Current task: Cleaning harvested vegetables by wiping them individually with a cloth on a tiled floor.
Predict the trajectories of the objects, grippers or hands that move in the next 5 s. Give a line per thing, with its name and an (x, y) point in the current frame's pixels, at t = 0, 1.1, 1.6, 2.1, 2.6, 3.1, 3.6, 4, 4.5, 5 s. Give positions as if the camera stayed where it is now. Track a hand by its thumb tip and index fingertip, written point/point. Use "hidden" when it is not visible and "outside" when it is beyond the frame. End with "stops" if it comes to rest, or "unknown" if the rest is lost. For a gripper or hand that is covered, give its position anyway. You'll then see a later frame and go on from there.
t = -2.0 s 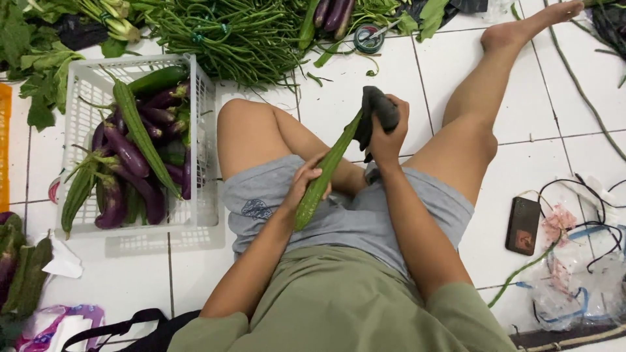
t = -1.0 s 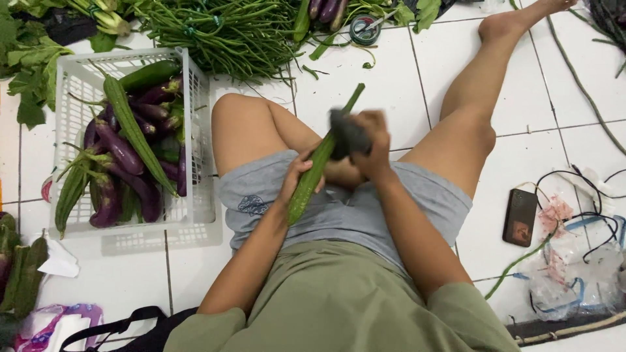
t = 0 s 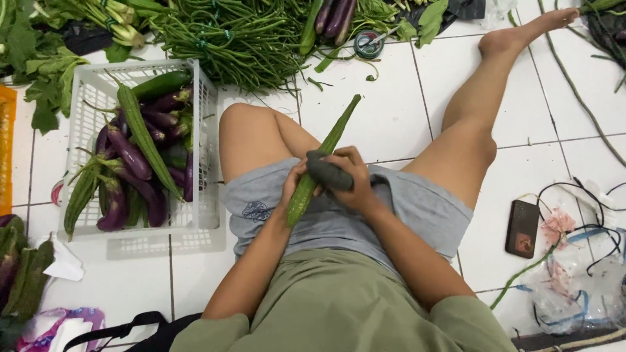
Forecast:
dark grey cloth: (329, 173) (325, 175) (335, 164) (328, 170) (341, 162) (355, 146) (372, 135) (354, 140) (354, 143) (349, 155)
left hand: (307, 167)/(320, 152) (306, 164)/(322, 164) (308, 160)/(325, 158) (306, 160)/(321, 151) (311, 164)/(325, 149) (312, 165)/(329, 161) (317, 169)/(334, 169) (311, 171)/(323, 155) (313, 173)/(325, 157) (314, 174)/(322, 160)
right hand: (322, 178)/(324, 159) (324, 176)/(321, 162) (331, 164)/(331, 153) (321, 180)/(325, 159) (338, 166)/(338, 151) (353, 145)/(354, 137) (369, 135)/(374, 124) (355, 139)/(355, 128) (355, 137)/(357, 131) (348, 156)/(351, 142)

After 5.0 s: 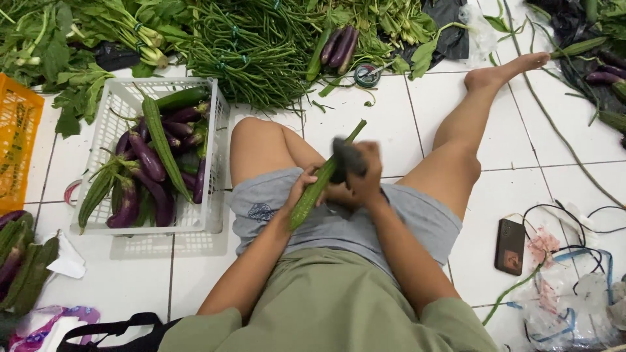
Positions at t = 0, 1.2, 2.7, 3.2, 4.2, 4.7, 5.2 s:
dark grey cloth: (347, 159) (366, 148) (345, 169) (336, 172) (332, 181) (335, 177) (355, 162)
right hand: (346, 160)/(349, 147) (364, 147)/(368, 138) (342, 170)/(345, 157) (332, 176)/(333, 159) (328, 186)/(328, 173) (333, 181)/(335, 169) (353, 160)/(355, 154)

